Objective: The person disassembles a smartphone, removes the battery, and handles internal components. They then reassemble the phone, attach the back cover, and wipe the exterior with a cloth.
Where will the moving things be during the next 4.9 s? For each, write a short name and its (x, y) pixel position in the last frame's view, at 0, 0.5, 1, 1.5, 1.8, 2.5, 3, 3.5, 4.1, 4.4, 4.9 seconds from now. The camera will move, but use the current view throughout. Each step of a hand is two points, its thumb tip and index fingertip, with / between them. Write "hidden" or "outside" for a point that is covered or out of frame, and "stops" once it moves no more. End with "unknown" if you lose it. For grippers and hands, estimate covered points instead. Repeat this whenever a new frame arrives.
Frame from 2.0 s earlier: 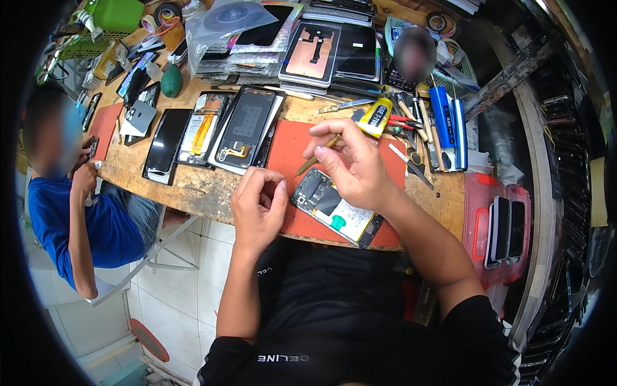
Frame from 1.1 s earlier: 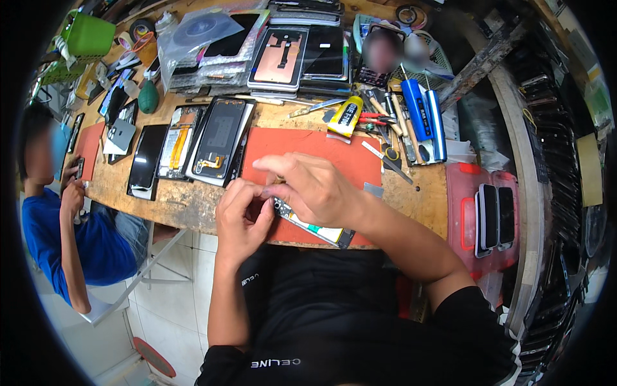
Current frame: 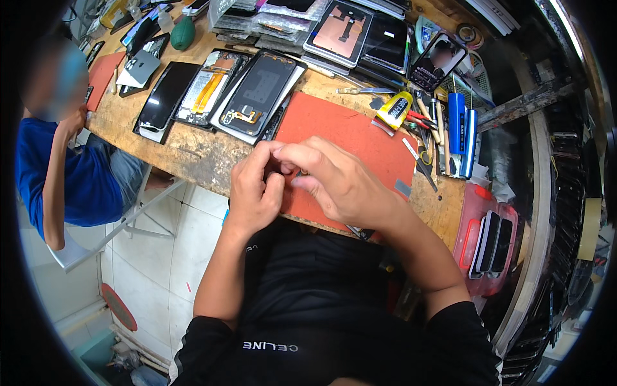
small brass screwdriver: hidden hidden (311, 166) (307, 163) (307, 148) (305, 117) (331, 106) (321, 109) (319, 109) (315, 108) (314, 106)
left hand: (269, 172)/(286, 152) (271, 173)/(286, 153) (267, 170)/(280, 154) outside/(474, 359) outside/(516, 362) outside/(523, 382) outside outside/(528, 379) (476, 315)/(496, 267) (381, 178)/(358, 137) (385, 186)/(352, 130)
right hand: (299, 182)/(286, 154) (301, 181)/(298, 155) (301, 180)/(297, 151) (292, 178)/(293, 148) (295, 174)/(290, 147) (306, 149)/(310, 111) (342, 123)/(340, 116) (334, 128)/(334, 121) (330, 128)/(330, 119) (321, 130)/(324, 120) (320, 131)/(320, 118)

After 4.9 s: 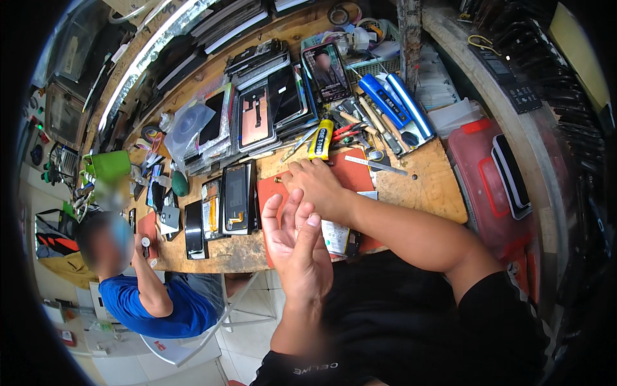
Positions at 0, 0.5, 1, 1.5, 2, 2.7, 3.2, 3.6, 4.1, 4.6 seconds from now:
blue phone back cover: (236, 198) (236, 198) (236, 198) (236, 198) (236, 198) (241, 195) (259, 205) (270, 187) (266, 187) (309, 186)
left hand: (312, 219)/(277, 196) outside outside (354, 347)/(382, 338) (213, 222)/(210, 219) (222, 203)/(215, 194) (224, 198)/(208, 175) (208, 196)/(214, 183) (219, 208)/(214, 198) (283, 221)/(281, 213)
right hand: (295, 193)/(291, 183) (301, 187)/(296, 180) (303, 187)/(304, 180) (304, 185)/(301, 176) (285, 178)/(286, 176) (288, 184)/(291, 182) (284, 151)/(272, 183) (292, 147)/(284, 170) (287, 147)/(287, 181) (329, 151)/(330, 184)

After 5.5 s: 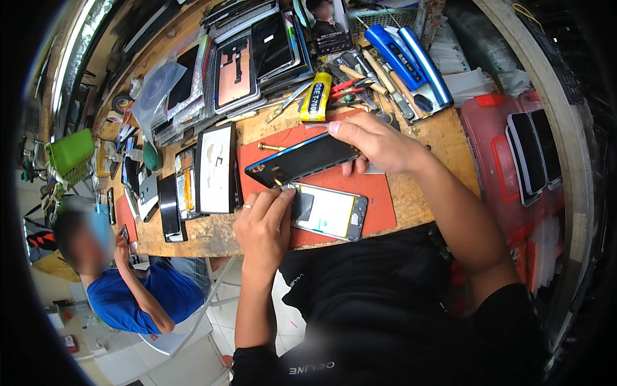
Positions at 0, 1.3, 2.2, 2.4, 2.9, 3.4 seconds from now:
blue phone back cover: (301, 160) (296, 160) (323, 203) (325, 203) (328, 205) (339, 206)
left hand: (286, 204)/(289, 191) (286, 218)/(290, 198) (262, 227)/(262, 209) (266, 228)/(263, 205) (284, 239)/(284, 221) (298, 216)/(292, 178)
right hand: (327, 125)/(323, 146) (329, 140)/(323, 151) (361, 237)/(339, 209) (363, 239)/(345, 213) (366, 245)/(356, 222) (368, 242)/(359, 224)

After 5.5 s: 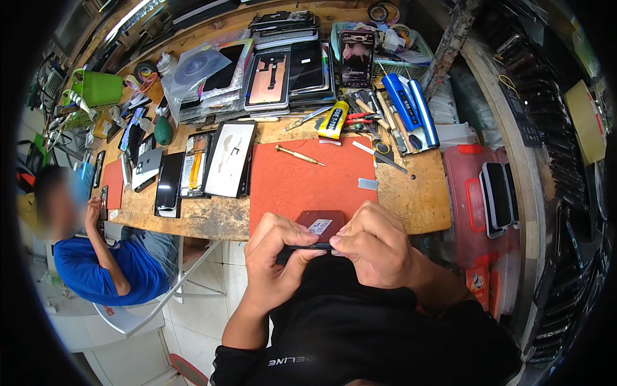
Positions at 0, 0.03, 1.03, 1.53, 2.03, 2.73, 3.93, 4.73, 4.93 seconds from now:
smartphone body: (318, 235) (317, 232) (302, 211) (335, 210) (345, 210) (346, 188) (320, 201) stops
blue phone back cover: (319, 229) (318, 225) (304, 210) (334, 210) (342, 211) (343, 186) (321, 200) stops
left hand: (322, 245)/(310, 236) (322, 245)/(309, 236) (283, 213)/(282, 208) (294, 215)/(298, 210) (324, 217)/(327, 213) (329, 190)/(330, 176) (314, 201)/(309, 193) (315, 204)/(312, 197) (311, 203)/(311, 200)
right hand: (335, 243)/(339, 242) (334, 244)/(339, 242) (327, 216)/(324, 208) (355, 217)/(362, 208) (357, 216)/(366, 211) (353, 198)/(364, 185) (340, 207)/(335, 197) stops

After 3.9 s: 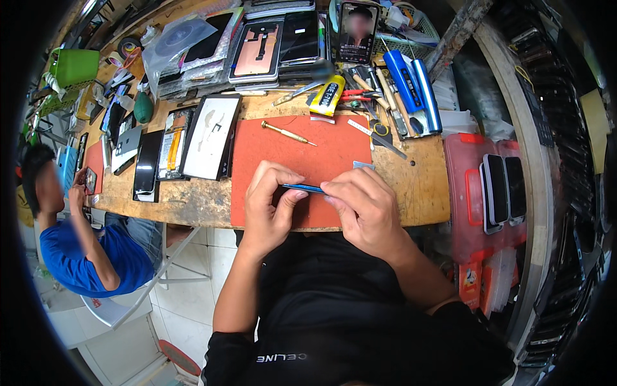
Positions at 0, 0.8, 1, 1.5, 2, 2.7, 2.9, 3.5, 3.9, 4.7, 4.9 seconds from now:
smartphone body: (310, 190) (312, 190) (312, 191) (306, 199) (311, 189) (308, 191) (326, 194) (328, 196) (332, 193) (343, 200) (340, 200)
blue phone back cover: (310, 188) (312, 188) (312, 189) (306, 197) (311, 188) (308, 189) (326, 192) (328, 194) (332, 192) (343, 199) (340, 199)
left hand: (303, 188)/(297, 180) (303, 192)/(301, 184) (299, 191)/(300, 188) (300, 199)/(299, 194) (304, 190)/(302, 186) (283, 193)/(286, 184) (298, 199)/(304, 185) (313, 195)/(315, 192) (323, 196)/(326, 188) (326, 198)/(325, 196) (327, 201)/(327, 195)
right hand: (332, 197)/(328, 185) (333, 197)/(329, 186) (334, 200)/(327, 191) (331, 206)/(323, 197) (326, 195)/(323, 188) (328, 199)/(331, 190) (344, 200)/(347, 190) (343, 202)/(341, 192) (345, 199)/(346, 191) (352, 209)/(356, 198) (365, 213)/(368, 203)

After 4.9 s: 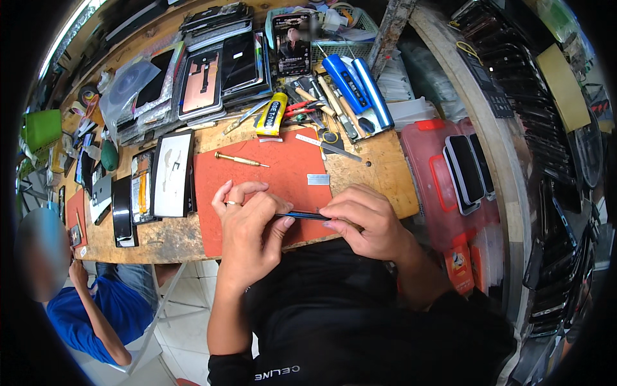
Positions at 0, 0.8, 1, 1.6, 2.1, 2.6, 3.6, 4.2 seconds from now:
smartphone body: (300, 215) (283, 210) (237, 200) (284, 206) (280, 198) (217, 115) (219, 139) (220, 145)
blue phone back cover: (300, 214) (283, 209) (237, 199) (284, 205) (280, 197) (217, 114) (220, 138) (220, 144)
left hand: (288, 218)/(286, 214) (316, 218)/(313, 216) (326, 215)/(319, 213) (282, 210)/(265, 203) (259, 195)/(260, 183) (206, 107)/(212, 88) (222, 136)/(215, 129) (211, 129)/(205, 129)
right hand: (327, 223)/(327, 214) (325, 222)/(324, 211) (329, 215)/(323, 203) (320, 216)/(319, 205) (301, 211)/(280, 185) (230, 125)/(222, 105) (236, 150)/(217, 137) (235, 153)/(219, 143)

